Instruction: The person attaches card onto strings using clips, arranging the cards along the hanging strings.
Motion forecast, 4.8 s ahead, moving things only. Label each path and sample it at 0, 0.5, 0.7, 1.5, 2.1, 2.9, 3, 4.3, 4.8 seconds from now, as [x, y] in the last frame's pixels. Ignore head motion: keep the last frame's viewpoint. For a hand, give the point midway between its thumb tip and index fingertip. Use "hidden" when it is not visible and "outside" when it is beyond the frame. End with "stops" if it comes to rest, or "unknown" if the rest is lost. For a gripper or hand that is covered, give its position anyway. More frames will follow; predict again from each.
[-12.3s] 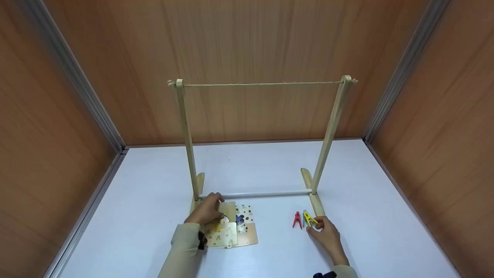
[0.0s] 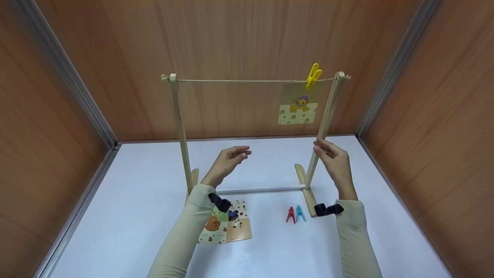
left hand: [245, 151] [232, 175] [227, 182] [215, 198] [214, 202] [209, 207] stops
right hand: [312, 143] [309, 171] [307, 183] [305, 208] [304, 214] [299, 217] stops

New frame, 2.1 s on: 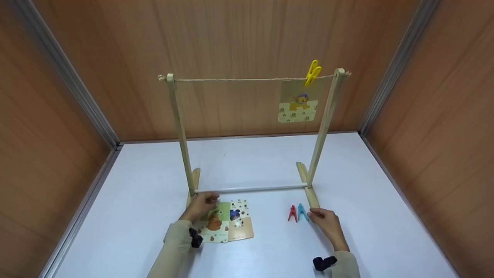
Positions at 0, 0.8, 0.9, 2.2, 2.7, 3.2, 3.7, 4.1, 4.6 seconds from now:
green card with cartoon bear: [214, 222] [214, 222] [214, 222] [213, 223] [213, 222] [215, 222] [218, 222] [222, 219] [229, 213]
blue clothespin: [302, 212] [301, 211] [301, 211] [301, 212] [302, 211] [302, 210] [299, 209] [300, 204] [300, 202]
right hand: [306, 213] [301, 216] [300, 216] [298, 216] [300, 216] [302, 215] [301, 210] [303, 204] [302, 200]

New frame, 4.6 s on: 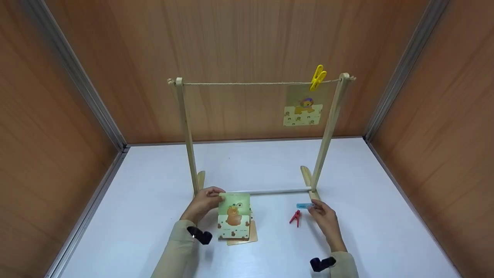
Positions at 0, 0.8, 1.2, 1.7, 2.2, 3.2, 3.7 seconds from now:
green card with cartoon bear: [234, 215] [238, 204] [240, 198] [244, 189] [246, 180] [252, 157] [253, 147]
blue clothespin: [304, 205] [303, 199] [302, 191] [298, 181] [293, 170] [288, 145] [286, 129]
left hand: [221, 196] [223, 187] [225, 182] [227, 175] [229, 164] [234, 141] [235, 130]
right hand: [307, 204] [303, 195] [302, 187] [298, 176] [292, 165] [288, 139] [288, 123]

